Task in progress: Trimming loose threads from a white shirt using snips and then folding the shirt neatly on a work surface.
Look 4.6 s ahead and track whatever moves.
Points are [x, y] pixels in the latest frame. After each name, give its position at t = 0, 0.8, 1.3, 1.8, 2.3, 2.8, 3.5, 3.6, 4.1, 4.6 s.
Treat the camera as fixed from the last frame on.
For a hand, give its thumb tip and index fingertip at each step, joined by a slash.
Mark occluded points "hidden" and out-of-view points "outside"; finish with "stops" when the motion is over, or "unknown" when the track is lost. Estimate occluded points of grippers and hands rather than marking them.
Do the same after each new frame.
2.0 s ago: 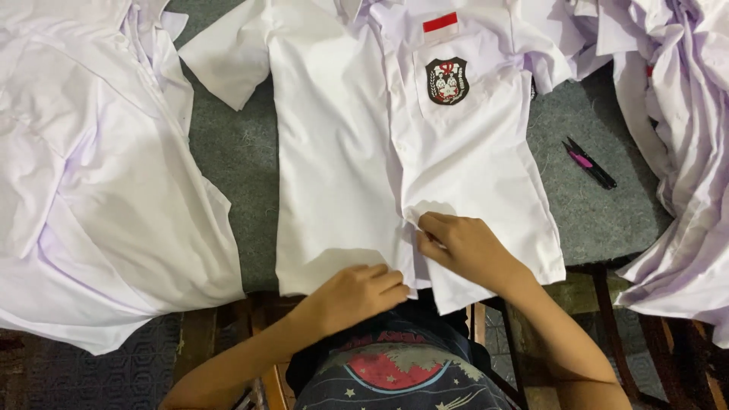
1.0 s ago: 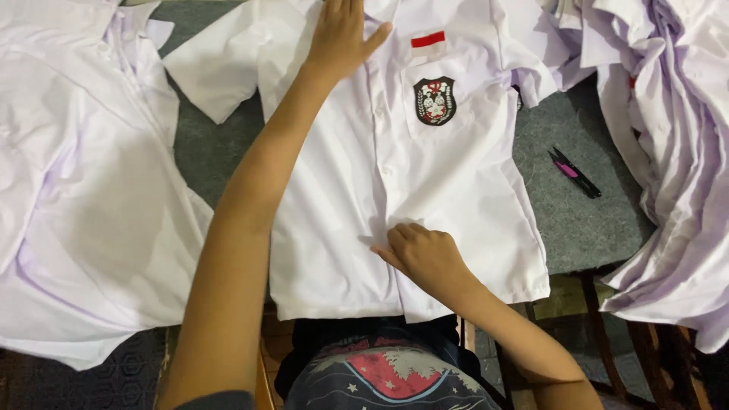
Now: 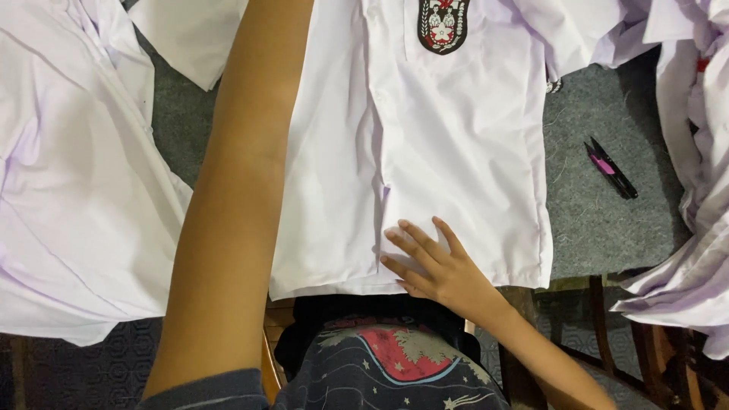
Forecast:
white short-sleeved school shirt with pocket badge: [390, 114] [391, 119] [396, 129] [395, 133] [405, 156] [406, 159] [454, 25] [442, 37] [378, 98] [394, 163]
left hand: [328, 14]/[326, 9] [321, 47]/[310, 43] unknown
right hand: [393, 280]/[380, 256] [395, 272]/[381, 258] [404, 291]/[378, 289] [473, 231]/[471, 218] [518, 175]/[535, 165] [489, 225]/[522, 148] outside unknown

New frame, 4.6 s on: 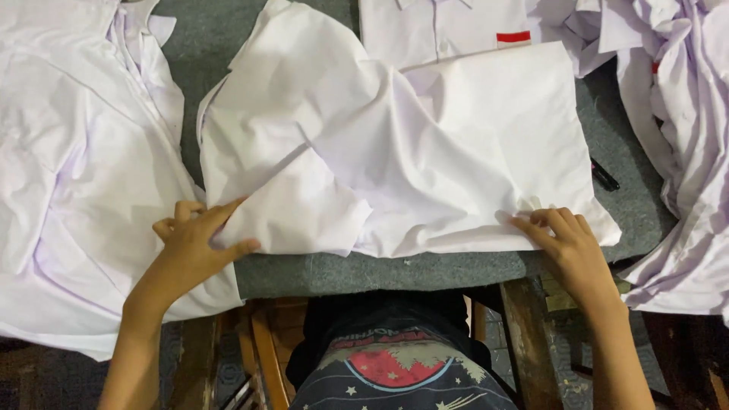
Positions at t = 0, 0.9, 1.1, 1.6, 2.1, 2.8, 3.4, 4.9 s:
white short-sleeved school shirt with pocket badge: [393, 154] [388, 156] [387, 154] [387, 165] [389, 167] [390, 176] [386, 189] [394, 154]
left hand: [257, 242]/[250, 199] [216, 278]/[223, 253] [249, 287]/[233, 273] [222, 289]/[232, 289] [244, 89]/[219, 109] [182, 181]/[188, 137] [243, 125]/[236, 128] [226, 1]/[220, 27]
right hand: [551, 237]/[513, 215] [610, 256]/[580, 232] [611, 244]/[590, 243] [640, 270]/[591, 241] [559, 86]/[573, 84] [654, 125]/[621, 74] [573, 134]/[563, 123] [547, 10]/outside

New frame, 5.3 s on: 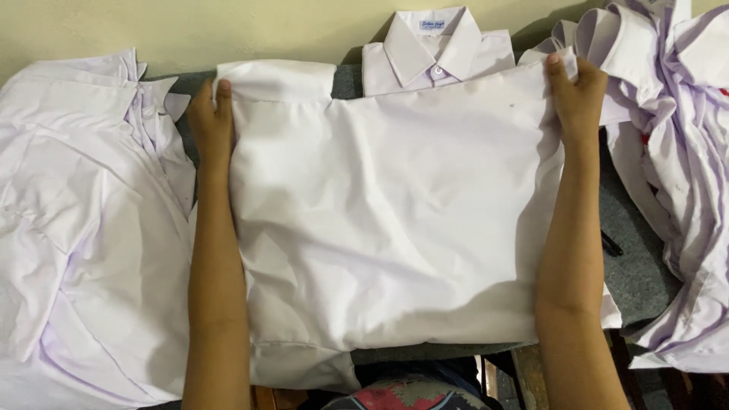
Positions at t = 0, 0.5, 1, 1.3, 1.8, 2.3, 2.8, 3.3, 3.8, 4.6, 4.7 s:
left hand: [224, 81]/[226, 90] [199, 68]/[187, 101] [226, 86]/[211, 111] [289, 103]/[290, 80] [351, 156]/[354, 127] [350, 156]/[354, 128] [327, 210]/[332, 185] [218, 317]/[201, 298] [220, 311]/[209, 344] [225, 340]/[200, 328] [227, 345]/[202, 332]
right hand: [550, 52]/[568, 88] [579, 43]/[581, 74] [580, 54]/[562, 70] [591, 45]/[581, 30] [484, 127]/[486, 103] [516, 140]/[522, 126] [461, 155]/[457, 126] [565, 244]/[583, 227] [595, 286]/[605, 292] [628, 282]/[635, 292] [624, 285]/[630, 298]

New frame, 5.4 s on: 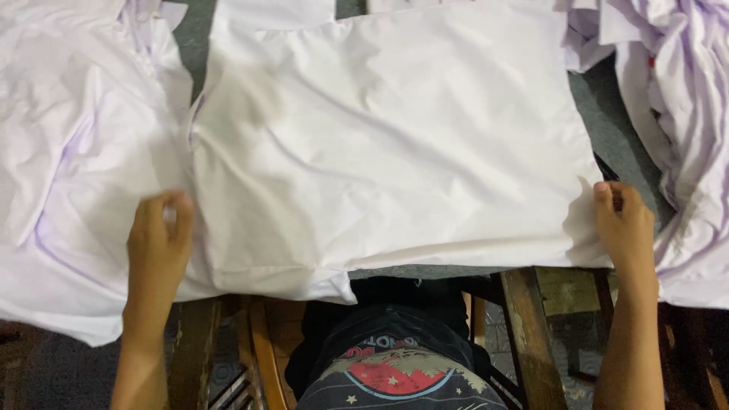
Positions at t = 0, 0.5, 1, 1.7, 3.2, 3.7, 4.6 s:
left hand: [187, 204]/[180, 198] [172, 116]/[181, 138] [189, 121]/[176, 134] [232, 106]/[206, 82] [209, 26]/[207, 45] [218, 29]/[219, 47] [212, 3]/[209, 5]
right hand: [600, 186]/[605, 188] [586, 108]/[588, 130] [583, 112]/[587, 122] [583, 108]/[583, 120] [559, 7]/[577, 0] [560, 9]/[562, 22] [556, 15]/[570, 18]

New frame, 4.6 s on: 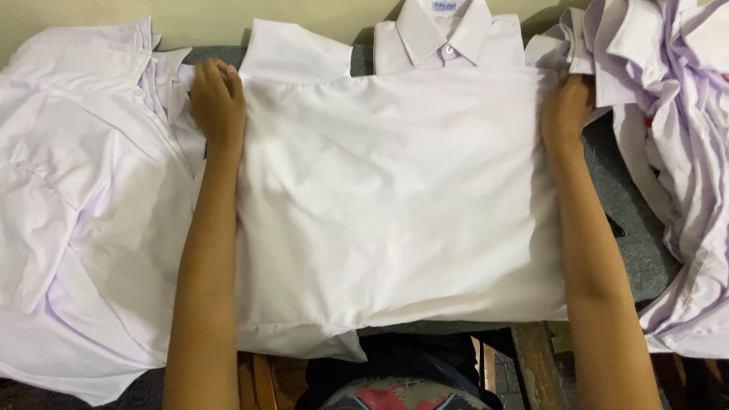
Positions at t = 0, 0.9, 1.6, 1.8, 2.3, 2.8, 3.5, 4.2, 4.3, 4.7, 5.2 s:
left hand: [229, 70]/[226, 72] [354, 124]/[349, 93] [326, 113]/[323, 87] [306, 109]/[298, 85] [329, 138]/[327, 105] [343, 192]/[341, 158] [287, 207]/[267, 169] [382, 276]/[387, 239] [369, 275]/[375, 240] [318, 275]/[312, 235] [273, 282]/[270, 247]
right hand: [554, 73]/[567, 74] [424, 105]/[424, 77] [518, 93]/[520, 71] [533, 92]/[538, 72] [486, 126]/[488, 97] [442, 179]/[440, 147] [566, 182]/[581, 153] [401, 285]/[394, 250] [423, 283]/[414, 250] [509, 272]/[505, 239] [572, 276]/[565, 241]

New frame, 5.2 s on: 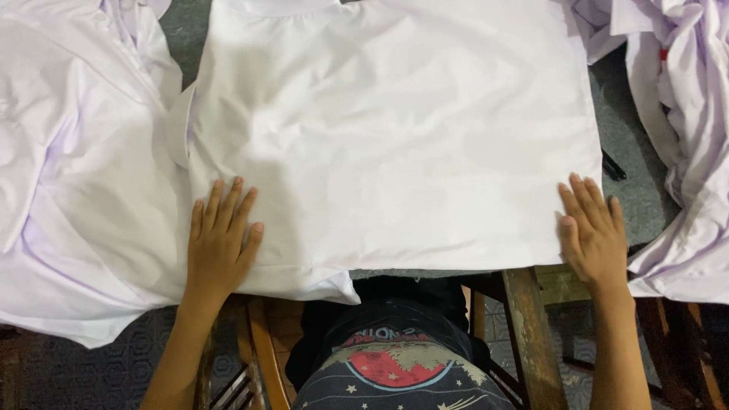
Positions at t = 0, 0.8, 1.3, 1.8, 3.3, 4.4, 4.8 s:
left hand: [258, 226]/[254, 190] [200, 221]/[209, 233] [210, 225]/[201, 218] [212, 228]/[194, 257] [262, 150]/[256, 119] [257, 135]/[229, 97] [259, 135]/[231, 97]
right hand: [567, 219]/[562, 184] [595, 216]/[608, 224] [603, 214]/[614, 226] [600, 216]/[611, 225] [361, 170]/[351, 161] [316, 144]/[307, 113] [376, 145]/[366, 116]

